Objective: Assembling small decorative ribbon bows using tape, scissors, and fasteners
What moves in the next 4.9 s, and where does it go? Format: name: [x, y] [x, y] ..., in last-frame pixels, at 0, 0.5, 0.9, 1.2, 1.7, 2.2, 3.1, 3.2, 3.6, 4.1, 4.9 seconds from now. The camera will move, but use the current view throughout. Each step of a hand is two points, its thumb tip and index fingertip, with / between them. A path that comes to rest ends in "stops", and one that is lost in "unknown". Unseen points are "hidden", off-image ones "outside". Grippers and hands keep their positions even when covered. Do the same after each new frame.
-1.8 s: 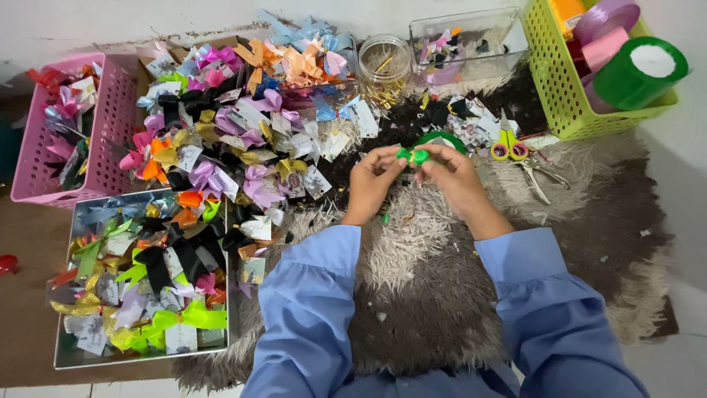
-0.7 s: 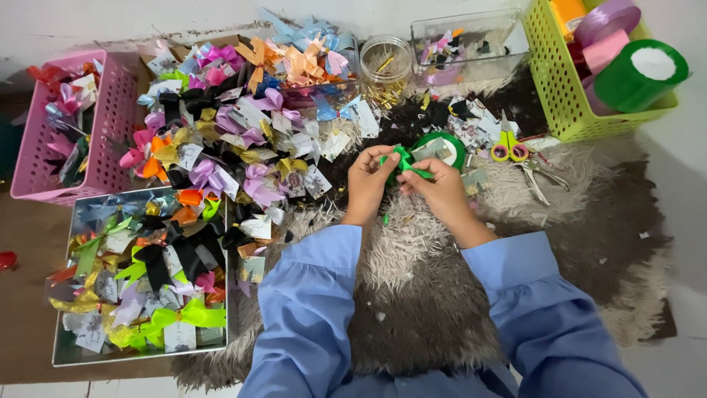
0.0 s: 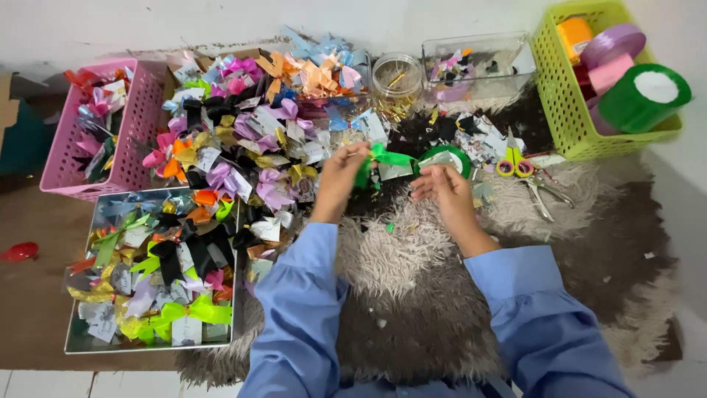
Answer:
green ribbon bow: [381, 159] [289, 114] [277, 123] stops
yellow-handled scissors: [513, 159] [513, 159] [513, 159] [513, 159] [513, 159] [509, 155] [508, 128] [498, 134] [417, 177] [415, 180] [411, 178]
white and green floral gift tag: [395, 169] [395, 169] [395, 169] [394, 166] [390, 155] [380, 142] [380, 135] [381, 134] [376, 135] [390, 145] [387, 145]
left hand: [364, 150]/[363, 145] [270, 112]/[272, 103] [283, 101]/[288, 86] [384, 168]/[388, 150] [386, 160]/[386, 154] [380, 147]/[376, 143] [387, 142]/[382, 138] [388, 145]/[381, 140] [384, 142]/[380, 139] [399, 153]/[392, 150] [397, 151]/[390, 149]
right hand: [439, 167]/[423, 171] [435, 168]/[421, 172] [454, 163]/[436, 166] [508, 138]/[490, 142] [530, 159]/[530, 157] [502, 172]/[519, 181] [506, 144]/[523, 138] [478, 149]/[493, 139] [409, 200]/[410, 189] [408, 197]/[411, 192] [409, 196]/[413, 195]

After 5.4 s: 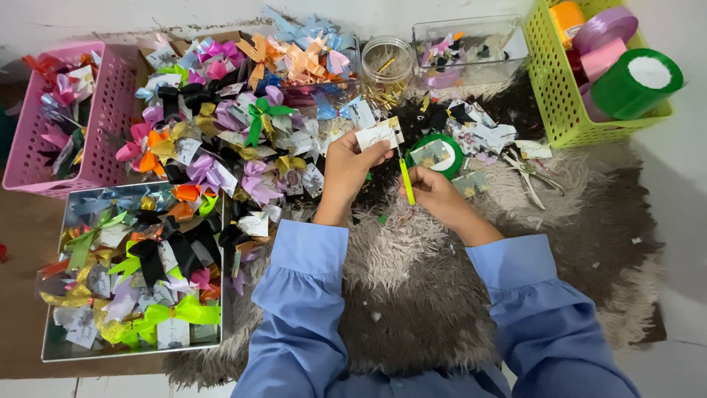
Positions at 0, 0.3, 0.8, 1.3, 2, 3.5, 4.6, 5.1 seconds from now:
yellow-handled scissors: [403, 169] [406, 169] [406, 168] [407, 167] [430, 161] [396, 205] stops
white and green floral gift tag: [379, 135] [381, 138] [381, 142] [381, 141] [362, 127] [343, 138] [356, 131] [362, 131]
left hand: [391, 143]/[384, 142] [394, 146]/[387, 144] [395, 149]/[387, 148] [395, 149]/[388, 147] [361, 135]/[364, 134] [352, 142]/[350, 132] [356, 136]/[354, 129] [358, 142]/[353, 124]
right hand: [400, 189]/[406, 189] [400, 189]/[407, 189] [399, 187]/[405, 188] [401, 187]/[408, 189] [412, 176]/[417, 172] [407, 137]/[409, 134] [495, 24]/outside [496, 144]/[500, 130]

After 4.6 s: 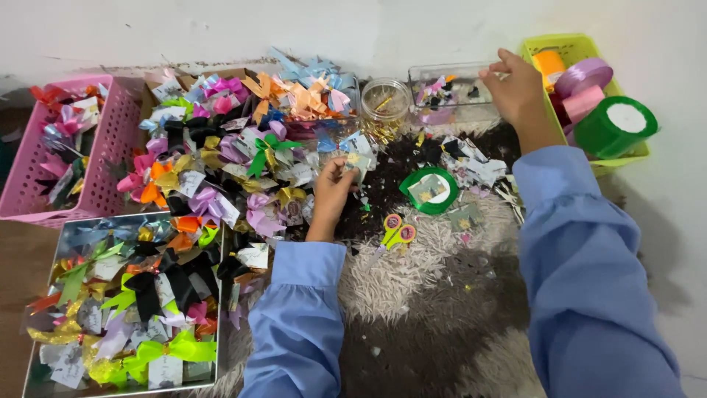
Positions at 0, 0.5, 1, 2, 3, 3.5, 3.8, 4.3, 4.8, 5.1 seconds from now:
yellow-handled scissors: [393, 234] [393, 234] [393, 234] [390, 238] [397, 238] [396, 230] [395, 232] [405, 216] stops
white and green floral gift tag: [355, 165] [360, 164] [369, 186] hidden [372, 195] [372, 195] [372, 195] [372, 195] hidden hidden
pale lavender gift tag: hidden [477, 166] [469, 164] [369, 169] [357, 163] [362, 165] [362, 166] [369, 166] [378, 173] [374, 172]
left hand: [354, 169]/[352, 162] [356, 174]/[351, 157] [365, 182]/[370, 167] [364, 178]/[375, 174] [363, 169]/[361, 164] [372, 172]/[371, 178] [374, 172]/[371, 182] [373, 171]/[374, 169] [382, 178]/[377, 180] [379, 178]/[373, 180]
right hand: [484, 71]/[502, 51] [488, 179]/[491, 165] [478, 174]/[484, 168] [402, 246]/[391, 228] [410, 243]/[406, 233] [402, 241]/[404, 227] [400, 239]/[404, 229] [400, 231]/[413, 217] [402, 233]/[410, 226] [408, 233]/[415, 224]

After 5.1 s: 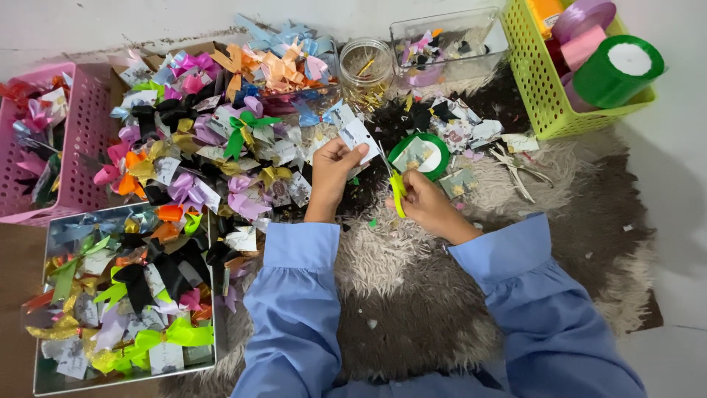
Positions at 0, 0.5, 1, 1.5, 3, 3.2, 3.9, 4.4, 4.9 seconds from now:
yellow-handled scissors: [394, 184] [394, 187] [393, 185] [393, 185] [393, 184] [393, 183] [401, 185] [401, 213] [405, 212]
pale lavender gift tag: [359, 142] [365, 145] [365, 146] [365, 148] [374, 161] [374, 161] [358, 151] [330, 136] [330, 133]
left hand: [364, 147]/[358, 150] [368, 154]/[360, 151] [368, 154]/[360, 155] [369, 157]/[358, 157] [385, 169]/[373, 167] [384, 171]/[373, 168] [370, 155]/[363, 151] [329, 141]/[336, 142] [329, 134]/[332, 150]
right hand: [399, 202]/[406, 192] [391, 204]/[401, 198] [390, 204]/[401, 200] [391, 202]/[402, 202] [388, 202]/[399, 201] [388, 201]/[398, 202] [389, 201]/[397, 198] [418, 221]/[416, 219] [384, 170]/[394, 179]

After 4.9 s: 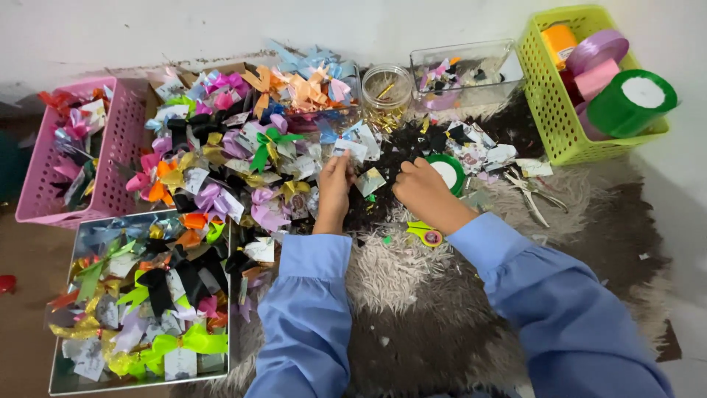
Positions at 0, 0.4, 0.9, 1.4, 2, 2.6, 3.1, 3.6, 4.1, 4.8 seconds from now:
pale lavender gift tag: [349, 150] [354, 150] [355, 140] [355, 142] [349, 129] [368, 112] [389, 121] [392, 124] [393, 125] [403, 129]
metal hole punch pliers: [529, 193] [529, 193] [529, 193] [522, 183] [466, 106] [423, 131] [428, 147] stops
left hand: [348, 152]/[350, 167] [356, 151]/[364, 159] [359, 154]/[346, 140] [353, 157]/[349, 140] [350, 148]/[344, 138] [362, 134]/[356, 122] [382, 144]/[374, 134] [387, 147]/[382, 135] [388, 148]/[383, 136] [395, 152]/[390, 143]
right hand: [399, 188]/[409, 197] [445, 86]/[444, 82] [504, 160]/[513, 156] [531, 215]/[545, 207] [437, 134]/[467, 134] [434, 153]/[427, 132] [450, 150]/[434, 153] [453, 146]/[440, 160] [447, 146]/[437, 161] [447, 149]/[436, 158]

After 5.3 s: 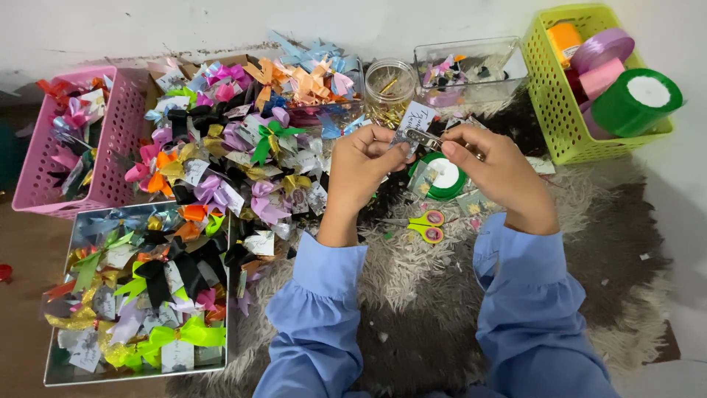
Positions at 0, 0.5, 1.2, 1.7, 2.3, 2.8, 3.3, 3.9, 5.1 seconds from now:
pale lavender gift tag: [414, 126] [416, 130] [415, 127] [415, 129] [415, 128] [415, 131] [413, 116] [398, 90] [395, 90]
metal hole punch pliers: [431, 142] [437, 143] [443, 143] [448, 142] [456, 141] [456, 142] [446, 131] [410, 124] [408, 127]
left hand: [408, 147]/[402, 140] [411, 150]/[405, 143] [405, 143]/[402, 143] [405, 146]/[402, 143] [402, 143]/[401, 137] [403, 144]/[402, 138] [427, 162]/[410, 120] [457, 171]/[430, 116] [427, 155]/[417, 134]
right hand: [447, 140]/[438, 143] [449, 142]/[445, 138] [459, 148]/[459, 139] [454, 153]/[462, 139] [456, 150]/[474, 128] [456, 151]/[477, 129] [443, 146]/[459, 130] [430, 138]/[413, 147] [444, 131]/[416, 147]

